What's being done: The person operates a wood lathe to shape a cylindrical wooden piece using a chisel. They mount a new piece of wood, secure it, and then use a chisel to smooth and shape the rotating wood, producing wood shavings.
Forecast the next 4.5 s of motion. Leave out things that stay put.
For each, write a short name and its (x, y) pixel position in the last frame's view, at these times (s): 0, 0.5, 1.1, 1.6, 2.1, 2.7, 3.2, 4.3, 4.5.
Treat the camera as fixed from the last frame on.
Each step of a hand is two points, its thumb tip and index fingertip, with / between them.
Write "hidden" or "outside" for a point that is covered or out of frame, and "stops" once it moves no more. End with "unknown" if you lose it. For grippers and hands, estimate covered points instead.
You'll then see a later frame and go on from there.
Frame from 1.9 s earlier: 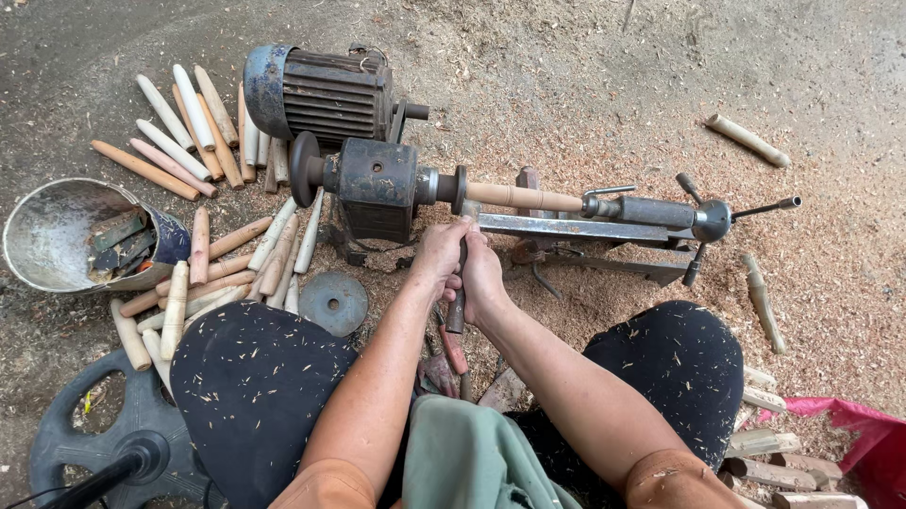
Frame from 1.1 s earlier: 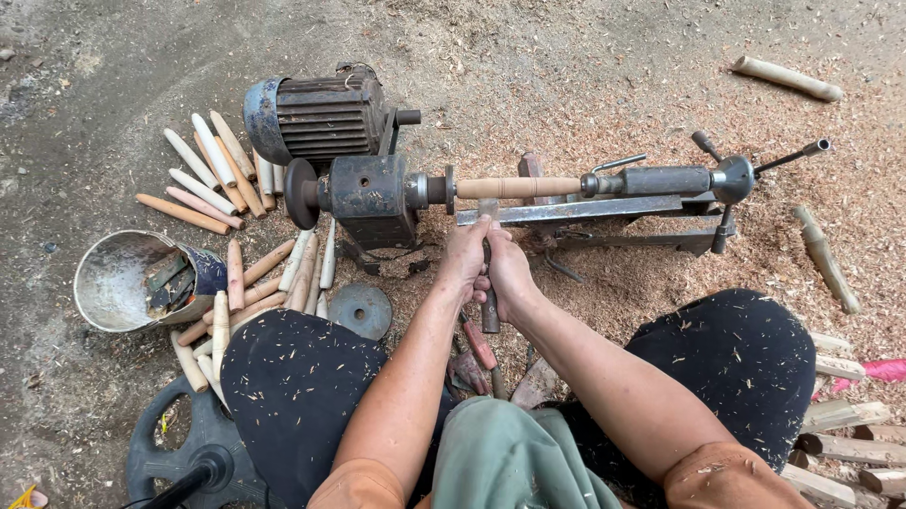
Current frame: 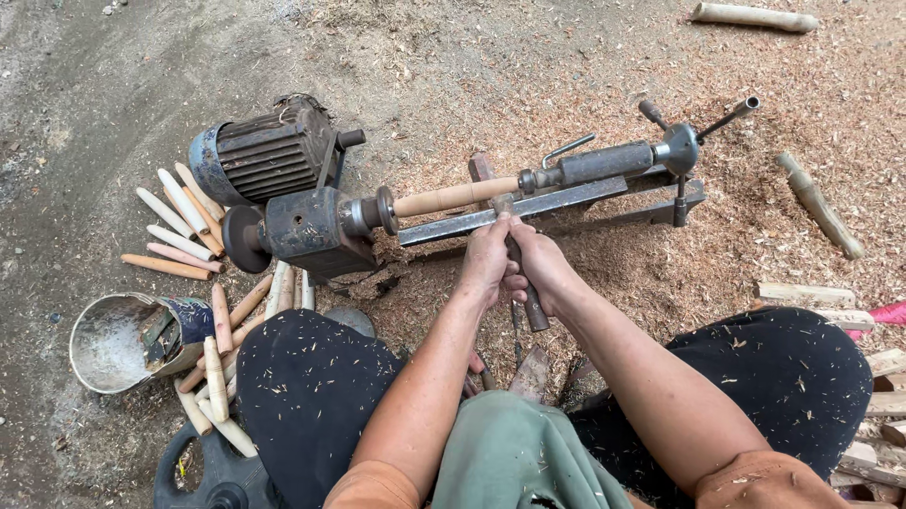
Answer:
wide flat steel chisel: (520, 263) (536, 257) (468, 291) (489, 264) (489, 262) (487, 262) (485, 265) (447, 341) (464, 356)
left hand: (502, 216)/(522, 230) (510, 210)/(528, 228) (439, 249)/(464, 262) (473, 223)/(490, 239) (472, 221)/(488, 240) (468, 220)/(487, 241) (467, 221)/(486, 240) (453, 306)/(448, 319) (451, 303)/(434, 302)
right hand: (514, 218)/(507, 249) (521, 214)/(522, 248) (447, 264)/(445, 282) (463, 253)/(475, 241) (461, 253)/(479, 246) (458, 250)/(477, 246) (458, 253)/(477, 250) (514, 330)/(530, 327) (530, 334)/(540, 334)

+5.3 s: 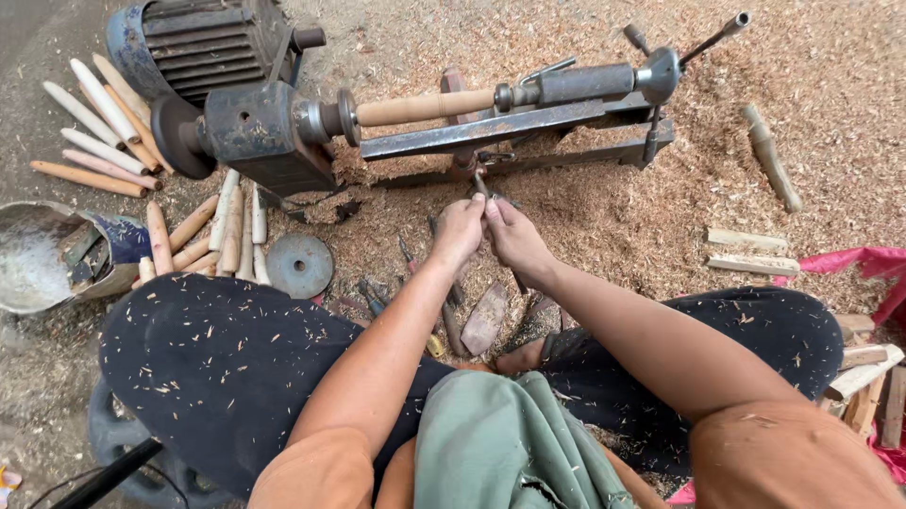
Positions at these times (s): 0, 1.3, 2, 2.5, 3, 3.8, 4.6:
narrow dark steel chisel: (500, 230) (535, 169) stops
left hand: (479, 196)/(488, 212) (513, 118)/(542, 138) stops
right hand: (491, 208)/(483, 224) (524, 127)/(527, 146) stops

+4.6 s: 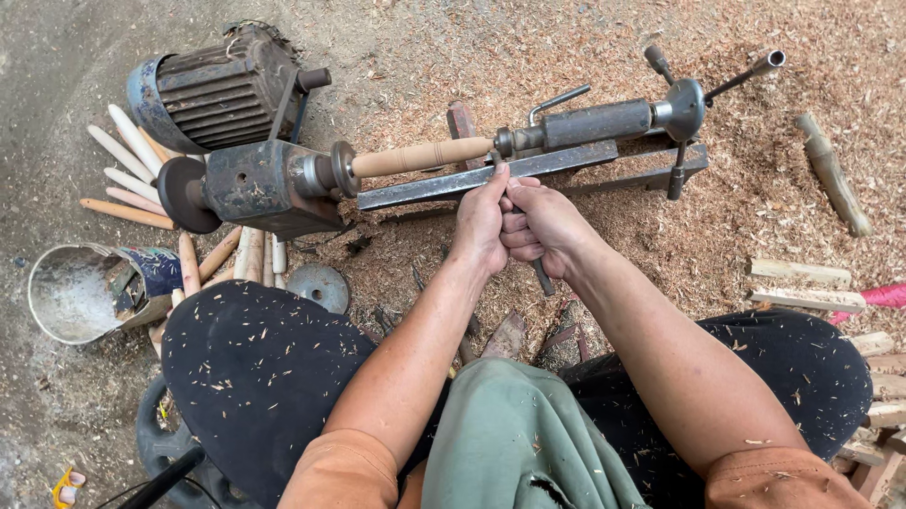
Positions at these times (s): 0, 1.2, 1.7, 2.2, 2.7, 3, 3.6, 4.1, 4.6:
wide flat steel chisel: (463, 302) (463, 302) (463, 302) (421, 282) (369, 268) (367, 262) (370, 259) (385, 260) (428, 246)
narrow dark steel chisel: (521, 223) (488, 311) (467, 304) (434, 342) stops
left hand: (497, 167)/(532, 182) (417, 293)/(416, 316) (357, 284)/(369, 283) (385, 275)/(392, 290) (364, 215)/(396, 239) (366, 209)/(392, 236) (368, 209)/(393, 231) (378, 207)/(406, 232) (418, 194)/(442, 221)
right hand: (507, 179)/(509, 202) (492, 300)/(495, 298) (459, 290)/(476, 284) (420, 286)/(421, 292) (355, 248)/(353, 266) (357, 242)/(348, 268) (362, 242)/(355, 262) (374, 242)/(363, 260) (419, 224)/(411, 246)

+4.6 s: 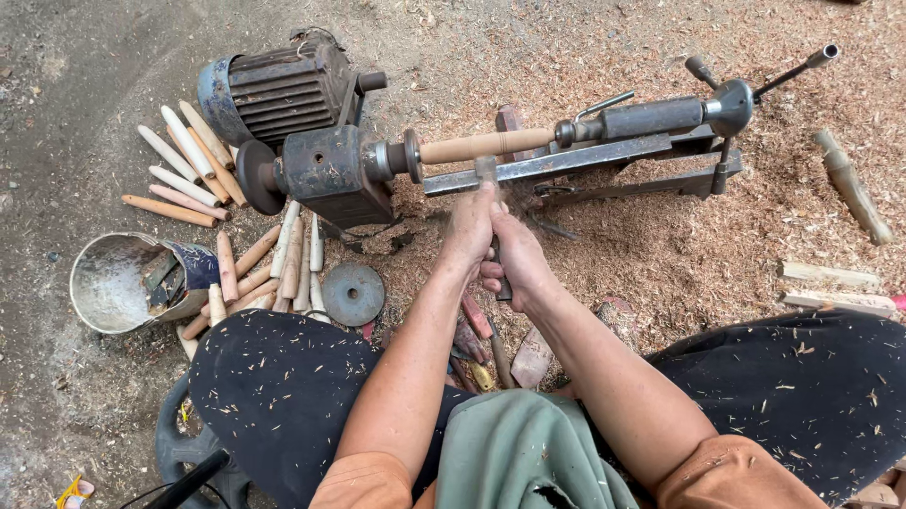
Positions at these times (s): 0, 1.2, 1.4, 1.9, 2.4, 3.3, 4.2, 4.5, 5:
wide flat steel chisel: (495, 229) (561, 225) (537, 234) (494, 242) (469, 245) (495, 250) (492, 303) stops
folded pinkish sandpaper: (532, 358) (532, 358) (532, 358) (532, 358) (532, 358) (532, 358) (532, 358) (532, 358) (532, 327)
bent metal locking lever: (556, 230) (556, 230) (556, 230) (556, 230) (556, 230) (556, 230) (537, 236) (570, 283) (570, 283)
left hand: (484, 182)/(501, 210) (547, 178)/(566, 210) (525, 183)/(543, 209) (485, 191)/(501, 216) (462, 193)/(480, 223) (486, 206)/(502, 233) (497, 319)/(490, 324) (508, 352)/(499, 347) (499, 364)/(504, 366)
right hand: (495, 203)/(486, 225) (558, 199)/(548, 225) (532, 205)/(524, 235) (490, 215)/(481, 246) (465, 219)/(455, 250) (495, 229)/(484, 257) (550, 237)/(573, 263) (556, 319)/(555, 294) (517, 376)/(520, 356)

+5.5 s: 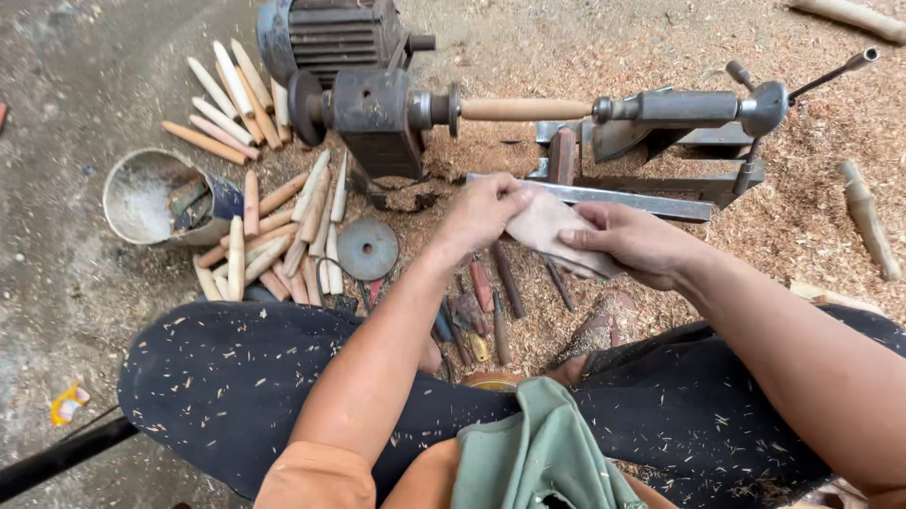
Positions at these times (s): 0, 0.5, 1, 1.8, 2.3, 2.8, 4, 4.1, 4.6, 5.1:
folded pinkish sandpaper: (561, 230) (564, 140) (545, 112) (498, 112) (560, 118) (549, 131) (506, 127) (512, 127) (561, 128) (540, 113)
left hand: (533, 190)/(527, 197) (559, 59)/(530, 64) (567, 71)/(562, 91) (521, 80)/(512, 89) (577, 83)/(568, 98) (566, 90)/(555, 110) (546, 56)/(513, 97) (555, 56)/(519, 100) (612, 52)/(575, 93) (551, 69)/(545, 79)
right hand: (562, 235)/(550, 232) (571, 145)/(556, 152) (548, 123)/(537, 125) (503, 125)/(501, 129) (572, 120)/(571, 128) (556, 127)/(555, 135) (513, 124)/(514, 130) (523, 123)/(522, 129) (575, 120)/(575, 132) (548, 117)/(548, 128)

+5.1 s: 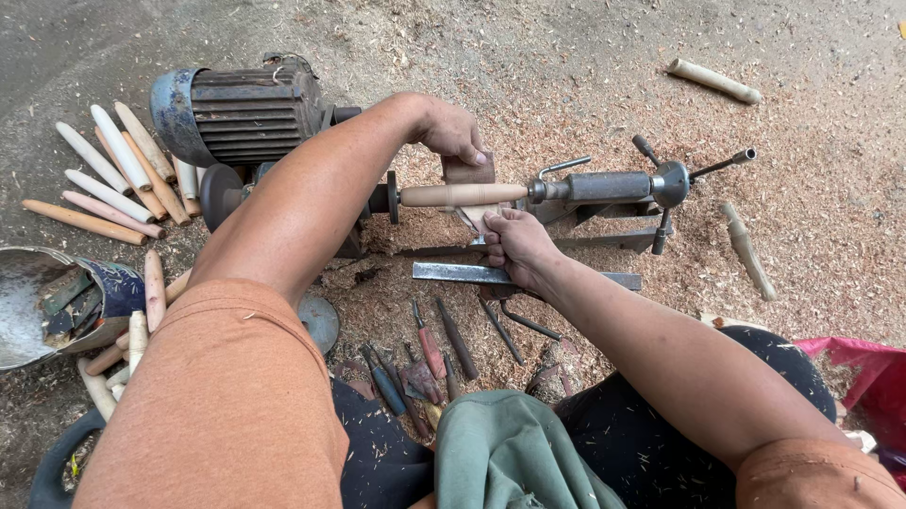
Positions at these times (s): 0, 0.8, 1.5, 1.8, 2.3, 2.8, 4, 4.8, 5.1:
folded pinkish sandpaper: (473, 197) (463, 194) (510, 211) (502, 264) (532, 425) stops
spoked tailstock handwheel: (670, 184) (670, 184) (670, 184) (670, 184) (669, 187) (644, 182) (660, 187) (646, 180) (651, 186)
left hand: (483, 169)/(477, 173) (472, 178)/(462, 174) (524, 187)/(512, 188) (510, 220)/(490, 203) (467, 212)/(461, 207) (505, 206)/(509, 196) (506, 205)/(500, 202) (492, 195)/(492, 197) (468, 198)/(468, 196)
right hand: (485, 214)/(486, 225) (470, 217)/(473, 225) (525, 225)/(527, 236) (528, 287)/(525, 303) (650, 266)/(682, 282) (642, 219)/(641, 235) (691, 200)/(676, 204) (684, 207)/(663, 210) (703, 172)/(676, 177)

